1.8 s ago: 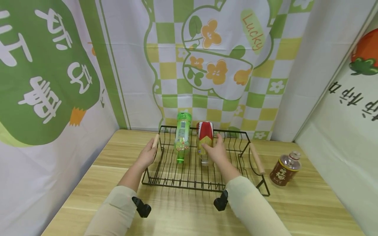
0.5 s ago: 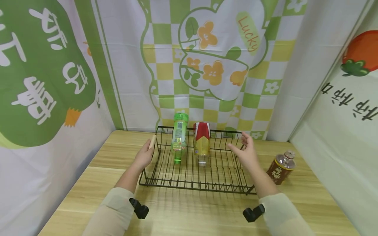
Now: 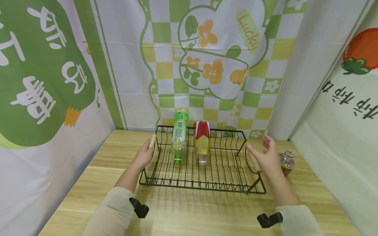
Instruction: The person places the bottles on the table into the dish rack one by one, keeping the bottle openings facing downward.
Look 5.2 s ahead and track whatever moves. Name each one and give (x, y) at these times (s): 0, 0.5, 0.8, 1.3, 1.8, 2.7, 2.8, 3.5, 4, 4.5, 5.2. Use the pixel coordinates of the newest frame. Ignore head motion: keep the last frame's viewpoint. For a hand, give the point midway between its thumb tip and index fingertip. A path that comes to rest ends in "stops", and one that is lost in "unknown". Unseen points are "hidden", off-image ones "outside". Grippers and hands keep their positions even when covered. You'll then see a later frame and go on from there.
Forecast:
clear plastic bottle with brown label: (285, 165) (285, 165) (285, 165) (285, 165) (281, 167) (281, 167) (281, 166) (279, 162) (279, 154) (273, 147) (264, 139)
right hand: (259, 138) (279, 145) (287, 148) (292, 157) (290, 161) (287, 161) (287, 160) (285, 154) (284, 146) (279, 138) (270, 131)

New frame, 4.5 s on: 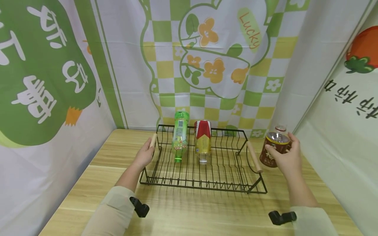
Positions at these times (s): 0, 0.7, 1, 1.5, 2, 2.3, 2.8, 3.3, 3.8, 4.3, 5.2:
clear plastic bottle with brown label: (275, 147) (266, 139) (258, 137) (242, 141) (232, 146) (227, 147) (220, 148) (214, 151) (210, 154) (208, 155) (207, 153)
right hand: (281, 137) (271, 131) (263, 130) (246, 134) (234, 140) (228, 143) (222, 146) (216, 149) (211, 153) (209, 155) (212, 151)

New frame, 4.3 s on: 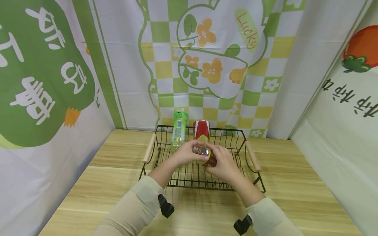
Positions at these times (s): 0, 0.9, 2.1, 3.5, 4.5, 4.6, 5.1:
clear plastic bottle with brown label: (206, 155) (205, 152) (200, 139) (207, 139) (227, 134) (227, 135) (230, 138)
left hand: (209, 150) (204, 147) (192, 137) (203, 148) (164, 136) (158, 137) (153, 142)
right hand: (207, 155) (210, 151) (214, 150) (216, 140) (233, 131) (234, 131) (235, 135)

